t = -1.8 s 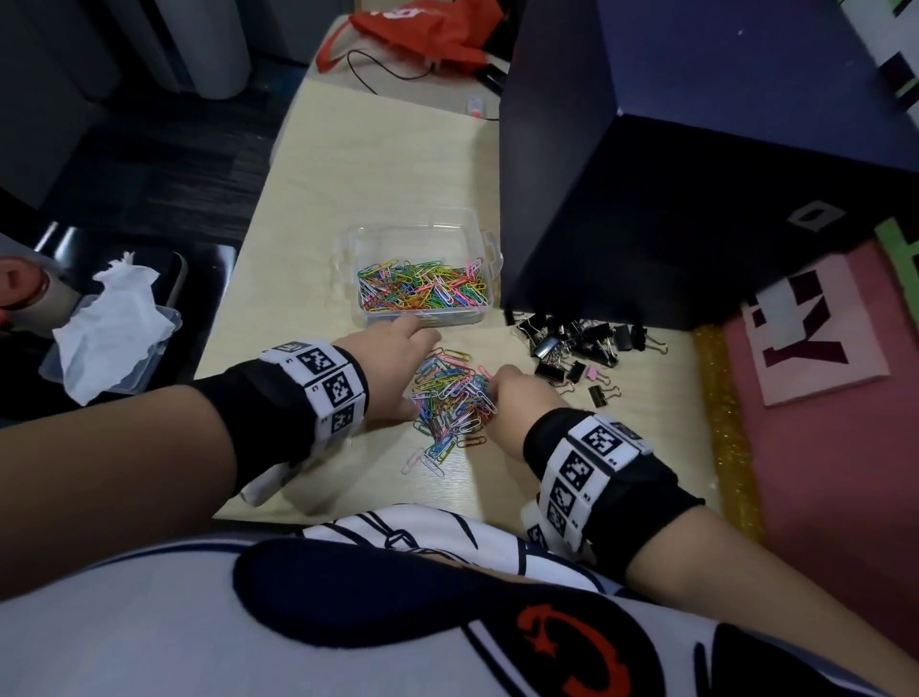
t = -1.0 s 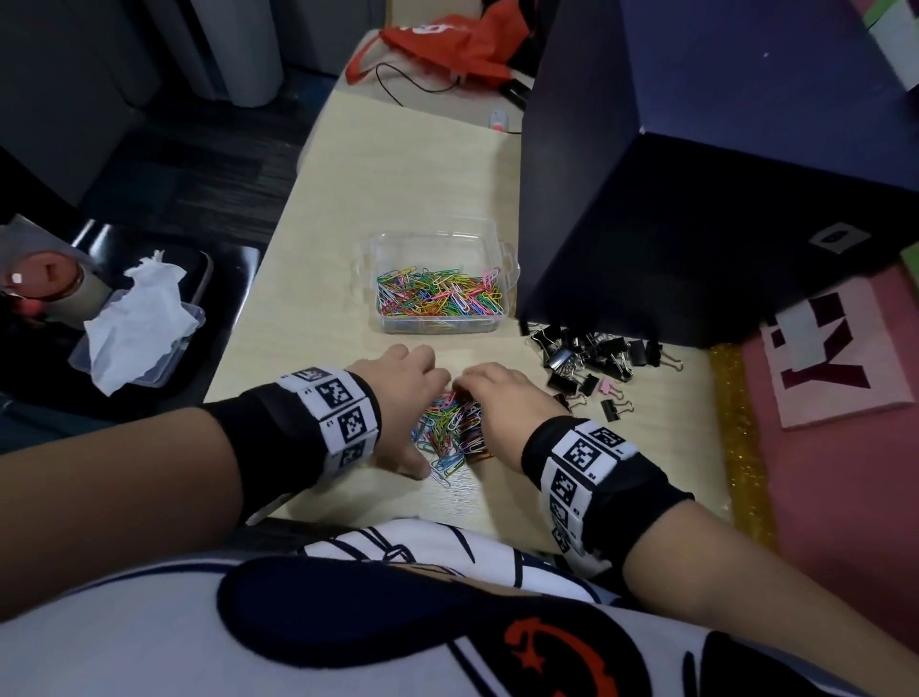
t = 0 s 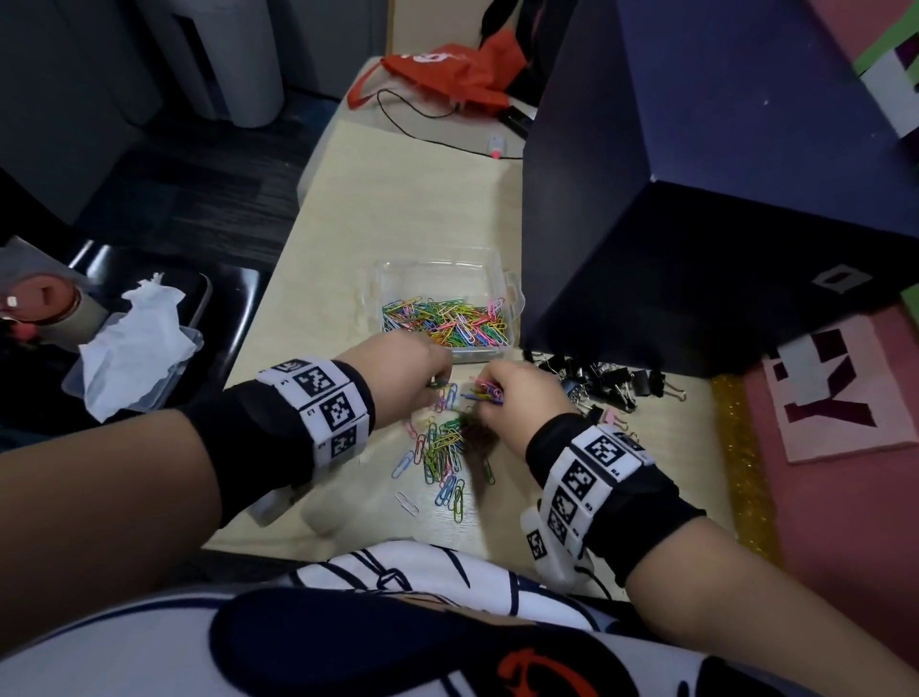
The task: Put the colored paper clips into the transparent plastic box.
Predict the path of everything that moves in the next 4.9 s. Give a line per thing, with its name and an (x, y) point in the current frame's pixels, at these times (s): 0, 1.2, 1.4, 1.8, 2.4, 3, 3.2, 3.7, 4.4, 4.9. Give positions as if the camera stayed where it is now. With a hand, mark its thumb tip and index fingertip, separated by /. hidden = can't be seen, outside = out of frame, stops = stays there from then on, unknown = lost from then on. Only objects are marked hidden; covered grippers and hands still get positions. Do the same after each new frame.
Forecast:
bunch of colored paper clips: (451, 417) (435, 457) (437, 453) (450, 444) (453, 447) (458, 446) (454, 438) (452, 437) (450, 443) (464, 455)
left hand: (443, 389)/(445, 372) (423, 429)/(436, 385) (405, 475)/(422, 397) (420, 414)/(412, 410) (440, 357)/(436, 353) (432, 470)/(446, 403) (432, 432)/(436, 395) (421, 396)/(420, 392) (437, 386)/(450, 378) (413, 403)/(414, 407)
right hand: (479, 400)/(476, 386) (433, 444)/(436, 378) (442, 470)/(438, 401) (476, 430)/(477, 418) (473, 321)/(472, 313) (497, 480)/(494, 412) (465, 458)/(471, 409) (481, 411)/(462, 410) (452, 482)/(462, 401) (502, 441)/(473, 431)

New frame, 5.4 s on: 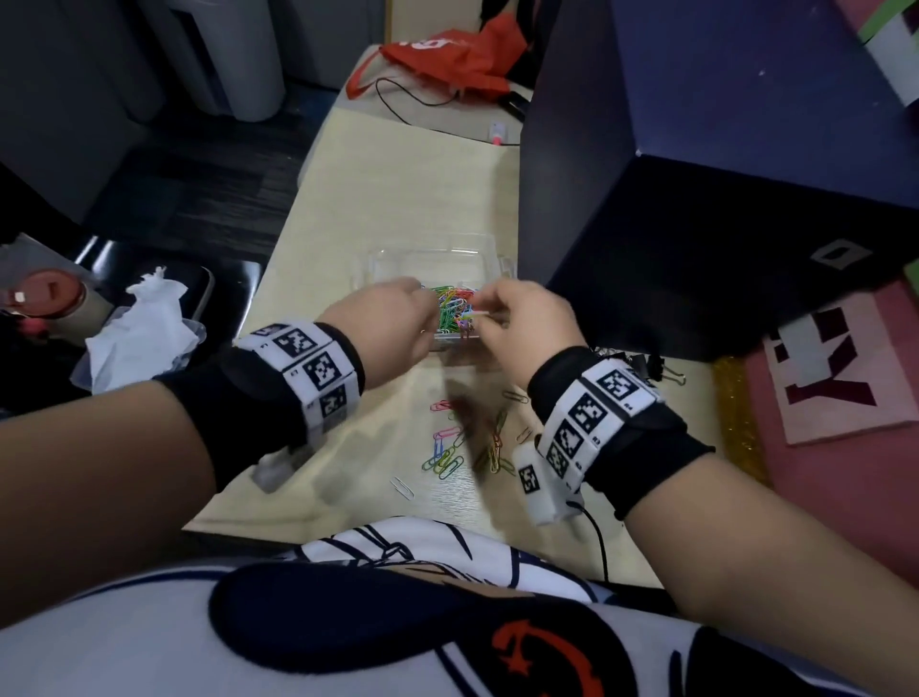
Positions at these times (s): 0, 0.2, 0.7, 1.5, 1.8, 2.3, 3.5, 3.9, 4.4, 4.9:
bunch of colored paper clips: (462, 446) (462, 446) (463, 426) (456, 305) (441, 308) stops
left hand: (429, 333)/(428, 329) (441, 319)/(445, 307) (448, 440)/(448, 396) (438, 306)/(435, 288) (435, 389)/(438, 361) (426, 413)/(417, 407) (423, 406)/(415, 391) (390, 406)/(398, 399) (426, 325)/(422, 323) (422, 409)/(419, 381)
right hand: (477, 321)/(469, 306) (488, 359)/(496, 313) (483, 441)/(477, 409) (468, 313)/(470, 282) (472, 447)/(511, 393) (477, 413)/(458, 406) (470, 411)/(457, 393) (474, 414)/(473, 392) (471, 297)/(471, 289) (517, 449)/(530, 460)

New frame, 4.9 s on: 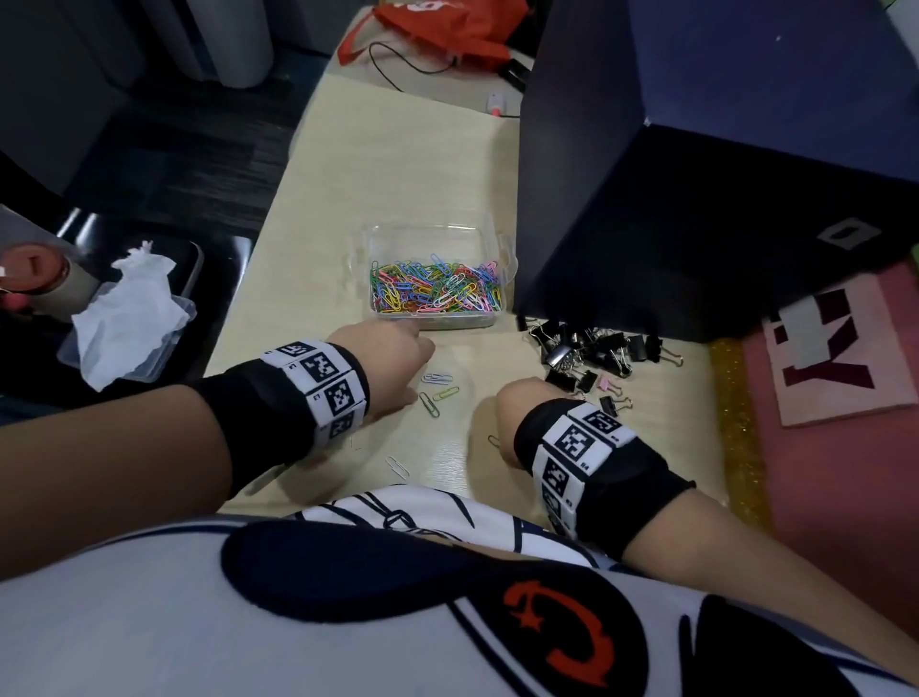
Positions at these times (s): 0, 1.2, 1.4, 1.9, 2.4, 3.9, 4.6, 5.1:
transparent plastic box: (434, 272) (434, 272) (434, 272) (434, 272) (434, 272) (437, 269) (438, 283) (435, 312)
left hand: (417, 389)/(414, 361) (407, 345)/(401, 342) (416, 282)/(413, 279) (407, 405)/(416, 390) (389, 371)/(382, 373) (391, 291)/(393, 278) (387, 316)/(384, 302) (380, 317)/(385, 295)
right hand: (513, 430)/(526, 440) (458, 386)/(460, 383) (457, 297)/(459, 293) (472, 406)/(475, 399) (398, 459)/(422, 408) (448, 406)/(447, 396) (454, 344)/(455, 349) (436, 353)/(421, 324)

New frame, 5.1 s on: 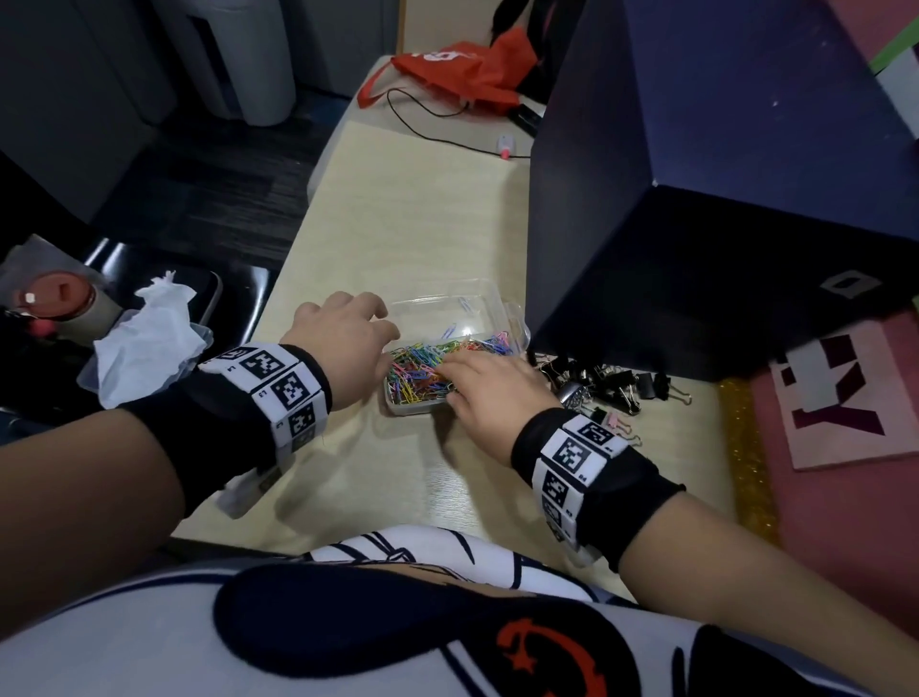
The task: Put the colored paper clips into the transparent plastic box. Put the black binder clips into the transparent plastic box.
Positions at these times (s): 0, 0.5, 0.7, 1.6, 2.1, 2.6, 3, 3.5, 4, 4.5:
transparent plastic box: (448, 348) (440, 366) (441, 371) (436, 368) (438, 367) (430, 366) (431, 367) stops
left hand: (396, 352)/(400, 331) (406, 337)/(416, 337) (408, 349)/(443, 343) (420, 335)/(415, 337) (408, 339)/(402, 338) (387, 328)/(399, 318) (408, 337)/(418, 332) (396, 347)/(388, 333) (437, 348)/(428, 347) (407, 322)/(428, 299)
right hand: (449, 389)/(434, 359) (475, 325)/(458, 324) (473, 346)/(463, 335) (470, 309)/(462, 310) (490, 351)/(476, 357) (492, 358)/(474, 353) (487, 361)/(470, 360) (504, 363)/(476, 360) (515, 372)/(478, 343) (515, 369)/(538, 394)

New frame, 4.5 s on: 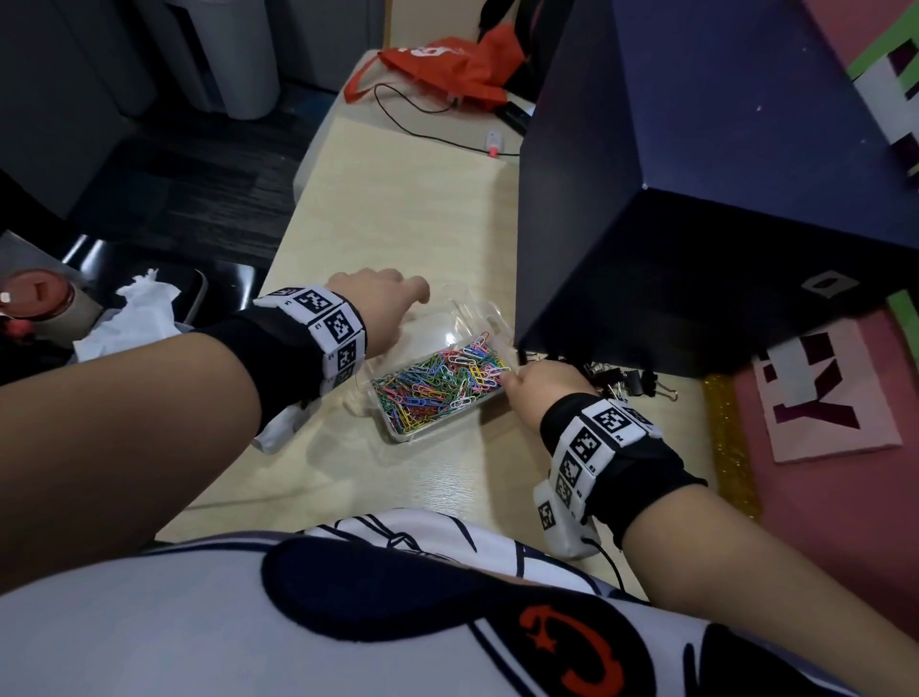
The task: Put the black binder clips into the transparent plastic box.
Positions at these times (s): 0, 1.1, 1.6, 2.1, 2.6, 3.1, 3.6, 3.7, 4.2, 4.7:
transparent plastic box: (429, 368) (423, 351) (423, 315) (437, 304) stops
bunch of black binder clips: (620, 381) (542, 398) (544, 416) (557, 415) (543, 423) (542, 433) (534, 450) stops
black binder clip: hidden hidden hidden hidden hidden (540, 399) (533, 393) (524, 379) (515, 361) (503, 390)
left hand: (399, 321)/(420, 298) (349, 373)/(339, 350) (420, 365)/(391, 354) (465, 422)/(505, 414) (466, 417)/(491, 395) (457, 406)/(463, 384) (427, 343)/(429, 334) (425, 349)/(432, 342) (406, 341)/(414, 340) (396, 334)/(406, 332)
right hand: (507, 368)/(529, 392) (530, 410)/(547, 363) (542, 386)/(575, 368) (555, 384)/(584, 374) (523, 424)/(529, 397) (534, 408)/(538, 385) (520, 392)/(538, 389) (505, 381)/(526, 380) (529, 370)/(518, 344) (501, 391)/(495, 375)

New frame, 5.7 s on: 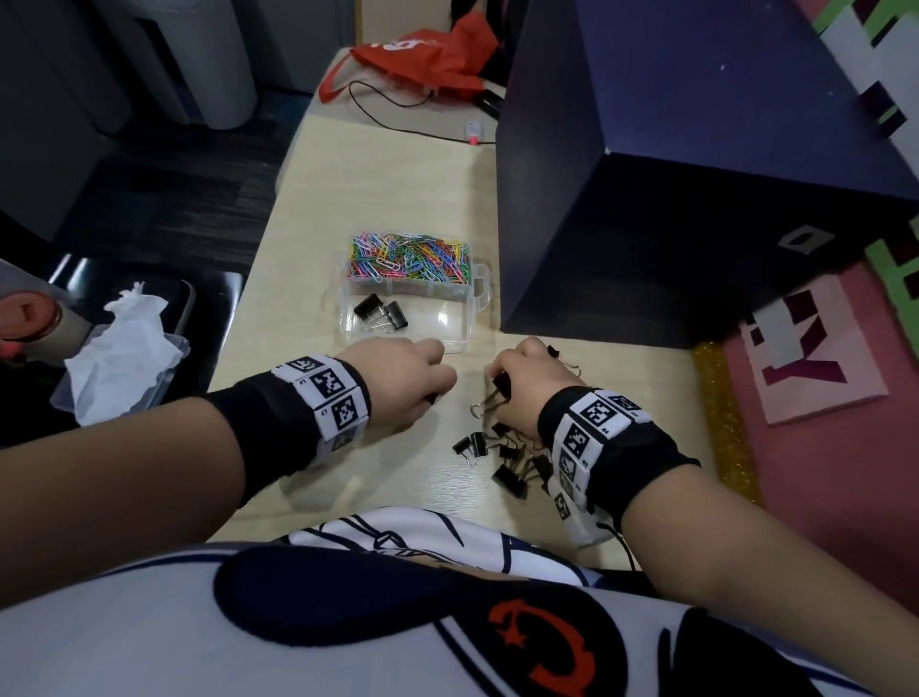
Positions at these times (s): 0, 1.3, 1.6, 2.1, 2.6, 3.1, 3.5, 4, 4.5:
bunch of black binder clips: (505, 457) (505, 457) (505, 457) (505, 457) (529, 450) (501, 423) (479, 409) (474, 409) (480, 418)
black binder clip: (432, 397) (416, 331) stops
black binder clip: (501, 385) (501, 376) (490, 381) (466, 313) (421, 304) stops
left hand: (427, 398)/(433, 387) (454, 437)/(475, 423) (413, 406)/(425, 401) (418, 374)/(422, 355) (420, 408)/(426, 387) (401, 409)/(408, 404) (410, 404)/(415, 395) (416, 320)/(414, 311) (425, 423)/(442, 401)
right hand: (501, 406)/(490, 374) (508, 392)/(497, 364) (504, 388)/(486, 370) (464, 327)/(467, 296) (574, 468)/(583, 419) (521, 445)/(528, 397) (500, 408)/(501, 395) (460, 305)/(460, 294) (479, 400)/(479, 362)

